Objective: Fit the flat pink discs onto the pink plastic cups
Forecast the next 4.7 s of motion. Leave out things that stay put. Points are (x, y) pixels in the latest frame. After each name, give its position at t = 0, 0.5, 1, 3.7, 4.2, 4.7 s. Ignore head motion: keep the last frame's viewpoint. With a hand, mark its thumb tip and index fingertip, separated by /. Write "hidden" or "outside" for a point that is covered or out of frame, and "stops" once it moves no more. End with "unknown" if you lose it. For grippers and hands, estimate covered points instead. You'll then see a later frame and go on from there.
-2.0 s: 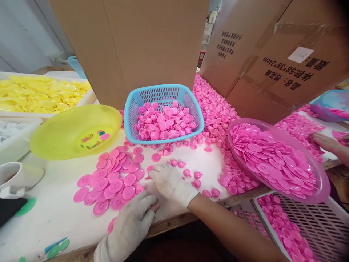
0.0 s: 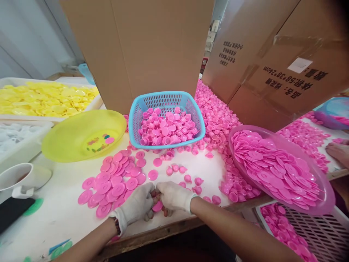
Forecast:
flat pink disc: (153, 175) (153, 175) (153, 173) hidden hidden (150, 195)
left hand: (157, 197)/(156, 198) (164, 185)/(169, 176) (149, 208)/(152, 194) unknown
right hand: (161, 202)/(155, 202) (173, 161)/(166, 158) (161, 181)/(158, 184) unknown

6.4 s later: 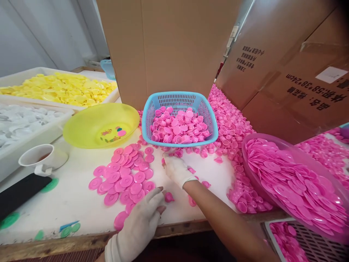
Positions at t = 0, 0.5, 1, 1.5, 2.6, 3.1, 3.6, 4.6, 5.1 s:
flat pink disc: hidden hidden hidden hidden hidden hidden (149, 176) (163, 206) (165, 207)
left hand: (160, 206)/(167, 198) (168, 198)/(167, 196) (170, 194)/(167, 199) (171, 191)/(167, 200) (173, 191)/(169, 196) (182, 196)/(192, 186) (159, 209)/(167, 209) (166, 203)/(160, 203) (162, 200)/(161, 201)

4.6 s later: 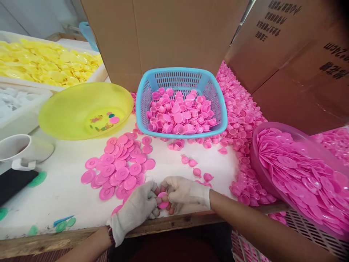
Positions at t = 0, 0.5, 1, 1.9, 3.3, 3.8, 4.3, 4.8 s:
right hand: (164, 201)/(160, 195) (166, 192)/(163, 194) (173, 156)/(167, 155) (166, 186)/(166, 184) (197, 156)/(192, 150) (154, 189)/(154, 186) (148, 193)/(149, 185) (145, 193)/(146, 183)

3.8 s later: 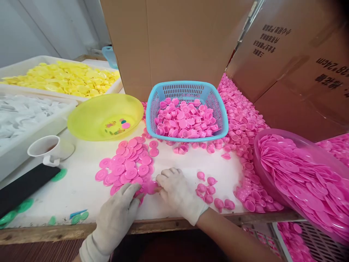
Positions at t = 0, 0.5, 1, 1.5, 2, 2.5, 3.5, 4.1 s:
flat pink disc: (151, 188) (151, 190) (148, 191) (169, 187) (164, 193) (165, 197) hidden hidden
left hand: (136, 194)/(139, 189) (145, 204)/(146, 211) (143, 201)/(142, 209) (158, 199)/(158, 191) (168, 192)/(161, 195) (167, 196)/(163, 195) (167, 215)/(176, 212) (156, 205)/(161, 201)
right hand: (160, 189)/(160, 186) (155, 193)/(155, 186) (152, 192)/(153, 184) (171, 184)/(172, 183) (167, 194)/(165, 191) (164, 190)/(163, 193) (159, 179)/(155, 180) (174, 195)/(174, 200)

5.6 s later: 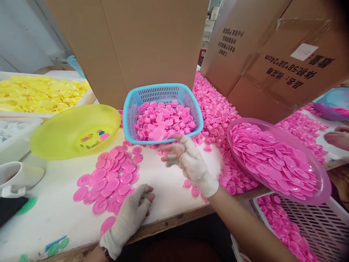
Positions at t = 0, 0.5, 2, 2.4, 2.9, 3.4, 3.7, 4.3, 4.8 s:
flat pink disc: hidden hidden hidden hidden hidden (128, 179) (137, 194) (151, 202) (152, 200)
left hand: (153, 194)/(154, 191) (162, 195)/(174, 185) (159, 193)/(155, 194) (158, 195)/(154, 194) (180, 202)/(190, 191) (141, 214)/(145, 204) (134, 198)/(136, 191) (153, 202)/(150, 205) (155, 201)/(150, 201)
right hand: (173, 154)/(172, 145) (156, 162)/(153, 162) (155, 191)/(155, 191) (156, 189)/(157, 190) (164, 159)/(163, 158) (126, 184)/(124, 181) (146, 188)/(140, 195) (153, 202)/(151, 199) (155, 203)/(151, 198)

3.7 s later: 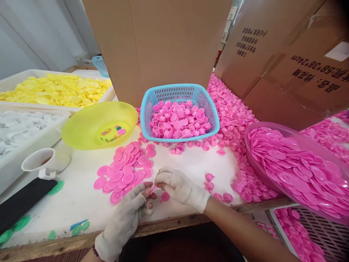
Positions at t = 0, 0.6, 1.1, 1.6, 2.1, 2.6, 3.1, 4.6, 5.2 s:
flat pink disc: (153, 188) (164, 197) (165, 196) (166, 196) (168, 187) hidden hidden hidden hidden
flat pink disc: hidden hidden hidden hidden hidden hidden (150, 172) (169, 197) hidden
left hand: (151, 191)/(151, 185) (167, 198)/(163, 200) (169, 197)/(163, 196) (164, 197)/(164, 193) (166, 197)/(164, 187) (209, 222)/(211, 207) (157, 210)/(159, 199) (171, 197)/(167, 196) (210, 209)/(215, 195)
right hand: (161, 184)/(156, 189) (167, 198)/(164, 195) (168, 199)/(165, 194) (166, 191)/(163, 193) (170, 180)/(170, 182) (180, 159)/(177, 158) (153, 179)/(151, 176) (171, 195)/(170, 194) (185, 156)/(182, 157)

